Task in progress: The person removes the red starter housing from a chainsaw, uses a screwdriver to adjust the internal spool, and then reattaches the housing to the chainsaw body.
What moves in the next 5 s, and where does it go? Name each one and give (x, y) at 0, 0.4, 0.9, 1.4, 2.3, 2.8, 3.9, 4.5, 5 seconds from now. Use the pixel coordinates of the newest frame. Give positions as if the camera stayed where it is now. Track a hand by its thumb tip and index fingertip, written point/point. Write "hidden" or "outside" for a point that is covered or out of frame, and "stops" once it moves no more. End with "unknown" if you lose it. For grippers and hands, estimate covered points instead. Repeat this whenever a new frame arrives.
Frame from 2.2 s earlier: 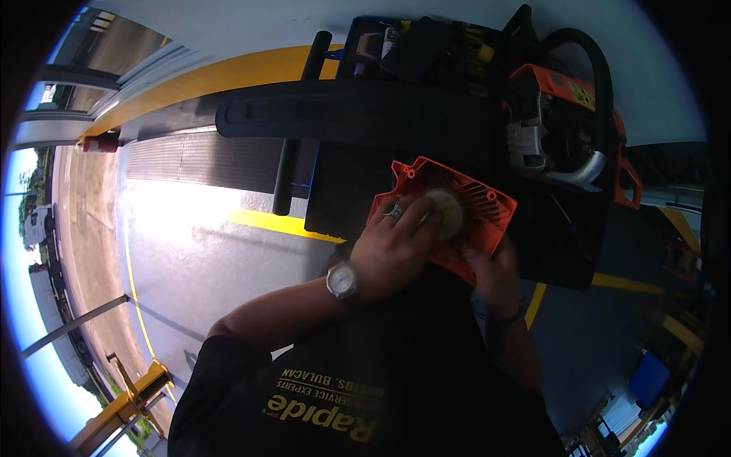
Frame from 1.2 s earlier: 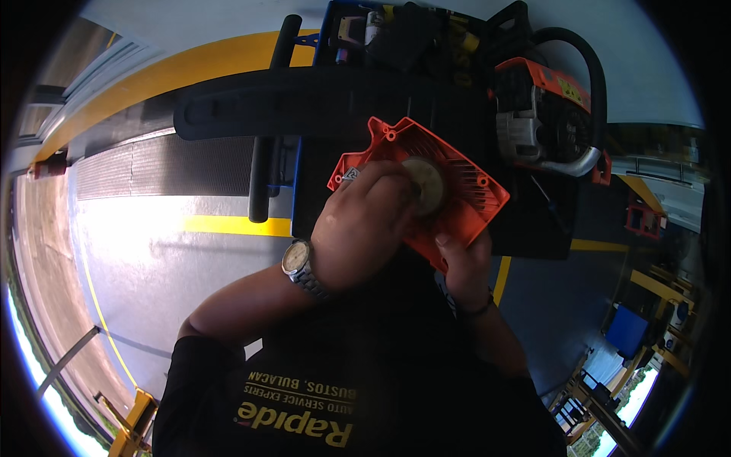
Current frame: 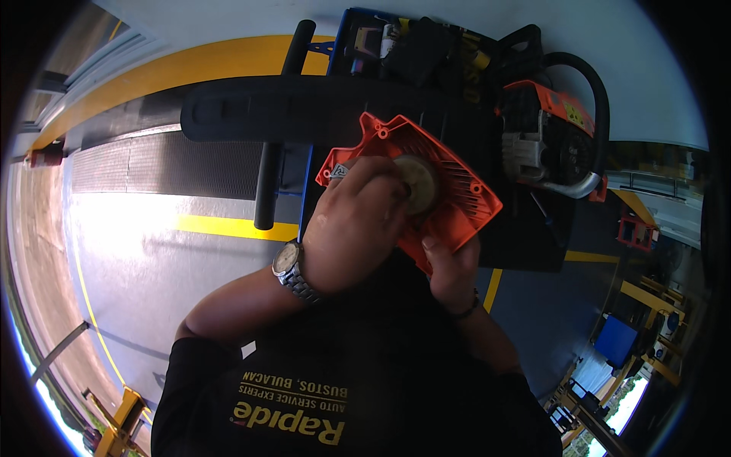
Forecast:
red-orange starter housing with spool: (409, 189) (415, 188) (417, 196) (412, 201) (430, 222) (427, 228) (432, 220) (420, 218) (414, 212)
left hand: (395, 204)/(397, 192) (404, 209)/(403, 194) (402, 214)/(408, 200) (394, 222)/(398, 209) (392, 229)/(411, 220) (382, 253)/(396, 256) (385, 245)/(414, 232) (379, 245)/(406, 225) (382, 230)/(377, 107)
right hand: (430, 237)/(436, 192) (434, 238)/(443, 193) (433, 246)/(442, 200) (429, 248)/(438, 203) (460, 273)/(456, 223) (471, 277)/(450, 229) (459, 272)/(456, 218) (449, 268)/(445, 216) (448, 250)/(442, 202)

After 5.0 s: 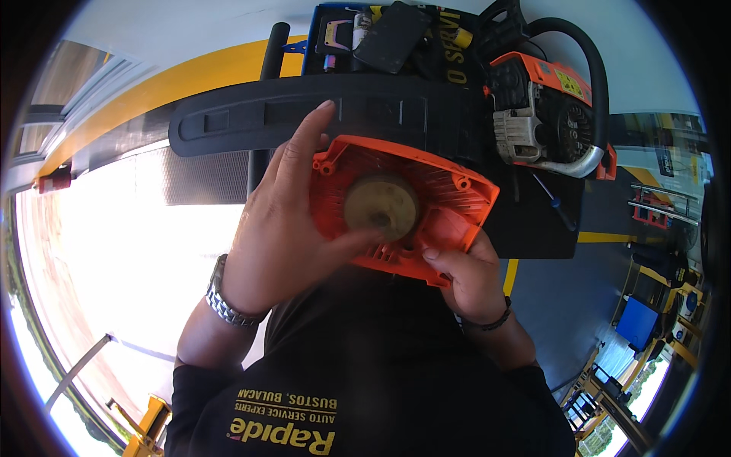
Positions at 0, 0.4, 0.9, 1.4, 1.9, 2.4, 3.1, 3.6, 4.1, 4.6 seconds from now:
red-orange starter housing with spool: (391, 208) (391, 197) (395, 206) (407, 206) (397, 231) (427, 215) (179, 222) (275, 207) (344, 190) (355, 190)
small dark screw: hidden hidden hidden hidden hidden hidden hidden (427, 168) (357, 212) (360, 212)
left hand: (359, 229)/(330, 104) (370, 221)/(284, 114) (375, 222)/(323, 130) (364, 226)/(322, 123) (355, 271)/(294, 137) (385, 253)/(372, 142) (161, 263)/(167, 206) (269, 245)/(246, 176) (344, 231)/(303, 161) (345, 230)/(313, 158)
right hand: (434, 245)/(426, 193) (407, 222)/(438, 172) (402, 225)/(444, 186) (460, 297)/(486, 189) (454, 332)/(479, 221) (483, 213)/(474, 175) (359, 210)/(359, 194) (421, 178)/(426, 161) (371, 229)/(372, 216) (376, 224)/(372, 212)

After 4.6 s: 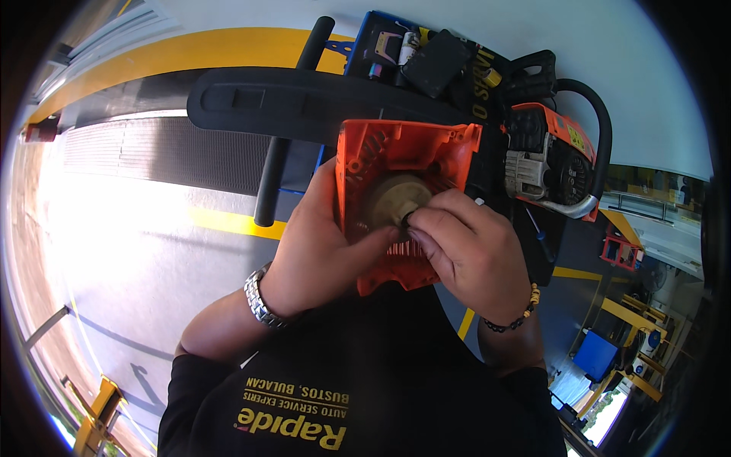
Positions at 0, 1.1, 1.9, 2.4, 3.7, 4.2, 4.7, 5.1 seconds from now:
red-orange starter housing with spool: (403, 199) (465, 265) (506, 257) (496, 250) stops
blue and black screwdriver: (540, 235) (540, 235) (540, 235) (614, 306) (559, 262) (555, 259) (562, 269) (558, 269)
small dark screw: (408, 221) (473, 284) (504, 257) (495, 249) hidden hidden hidden hidden
left hand: (387, 235)/(365, 160) (456, 288)/(450, 226) (510, 260)/(505, 222) (489, 236)/(498, 206) (493, 260)/(496, 245) (487, 258)/(497, 238) (492, 256)/(500, 242) (495, 251)/(496, 244)
right hand: (419, 234)/(421, 222) (474, 292)/(484, 285) (541, 255)/(551, 243) (607, 313)/(620, 285) (568, 277)/(589, 260) (563, 276)/(585, 254) (569, 284)/(592, 272) (564, 284)/(588, 272)

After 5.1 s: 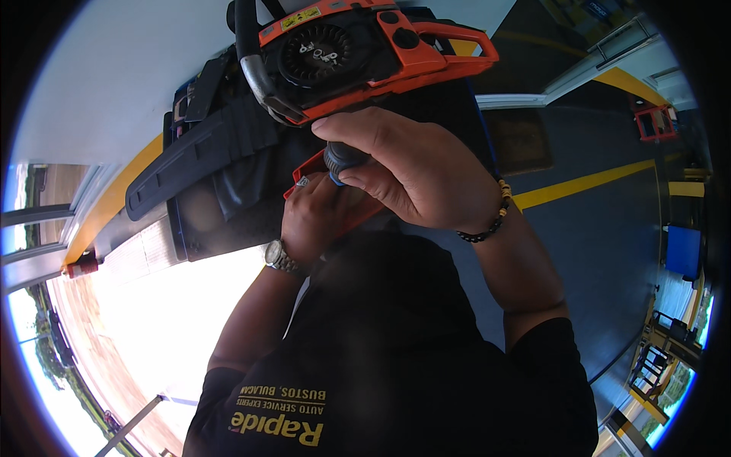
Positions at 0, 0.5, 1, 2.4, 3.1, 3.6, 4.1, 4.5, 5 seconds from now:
red-orange starter housing with spool: (346, 194) (344, 188) (329, 212) (342, 207) (341, 211) (343, 207) (346, 207) (348, 197) (345, 188)
blue and black screwdriver: (343, 163) (349, 167) (314, 184) hidden hidden hidden hidden (326, 181) (355, 160)
left hand: (346, 191)/(340, 183) (362, 209)/(347, 169) (337, 200)/(328, 178) (354, 204)/(349, 175) (354, 205)/(346, 184) (357, 202)/(349, 186) (357, 206)/(345, 169) (358, 205)/(347, 163) (352, 207)/(325, 150)
right hand: (341, 179)/(324, 131) (344, 194)/(335, 135) (311, 205)/(309, 170) (317, 179)/(329, 152) (316, 203)/(307, 171) (321, 191)/(289, 159) (328, 211)/(286, 180) (343, 174)/(309, 135) (431, 173)/(415, 164)

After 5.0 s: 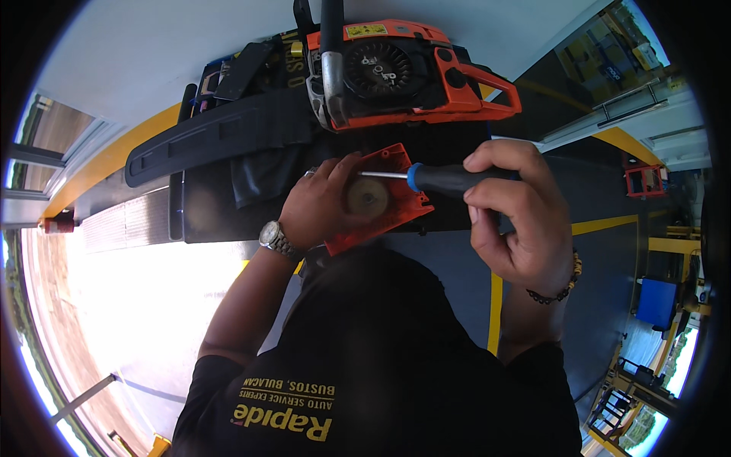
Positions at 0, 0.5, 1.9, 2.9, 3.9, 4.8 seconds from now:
red-orange starter housing with spool: (368, 200) (378, 209) hidden hidden (378, 266) (371, 252)
blue and black screwdriver: (428, 177) (470, 180) (480, 171) stops
black starter cord handle: hidden hidden (516, 241) (594, 261) (606, 330) (526, 323)
left hand: (371, 218)/(355, 160) (371, 176)/(364, 174) unknown
right hand: (478, 201)/(477, 192) (463, 217)/(476, 214) (508, 227)/(497, 222) (602, 240)/(594, 235) (609, 320)/(613, 319) (524, 312)/(522, 314)

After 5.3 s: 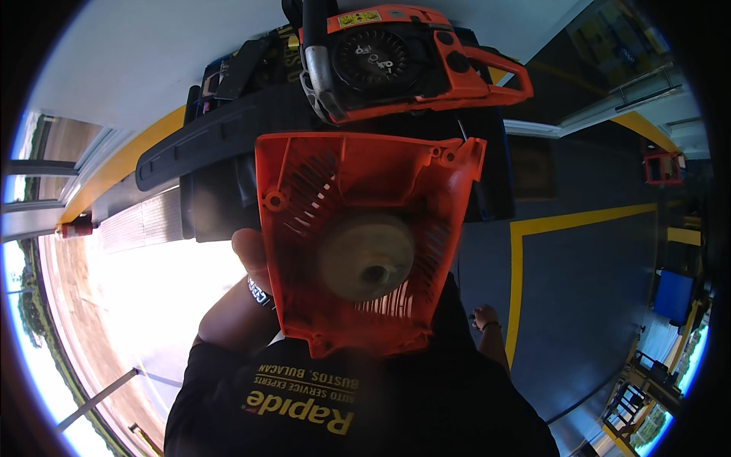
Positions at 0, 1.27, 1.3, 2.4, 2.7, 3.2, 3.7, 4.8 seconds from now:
red-orange starter housing with spool: (363, 244) hidden hidden (318, 258) (323, 260) (343, 259) (339, 257) (337, 260)
blue and black screwdriver: (472, 160) (508, 297) (499, 302) (450, 333) (456, 332) (461, 335) (470, 333) (468, 334)
right hand: (476, 309)/(475, 313) (589, 345)/(595, 283) (584, 360)/(591, 291) (506, 398)/(555, 329) (514, 398)/(563, 325) (507, 388)/(525, 398) (512, 406)/(555, 383) (513, 408)/(560, 362)

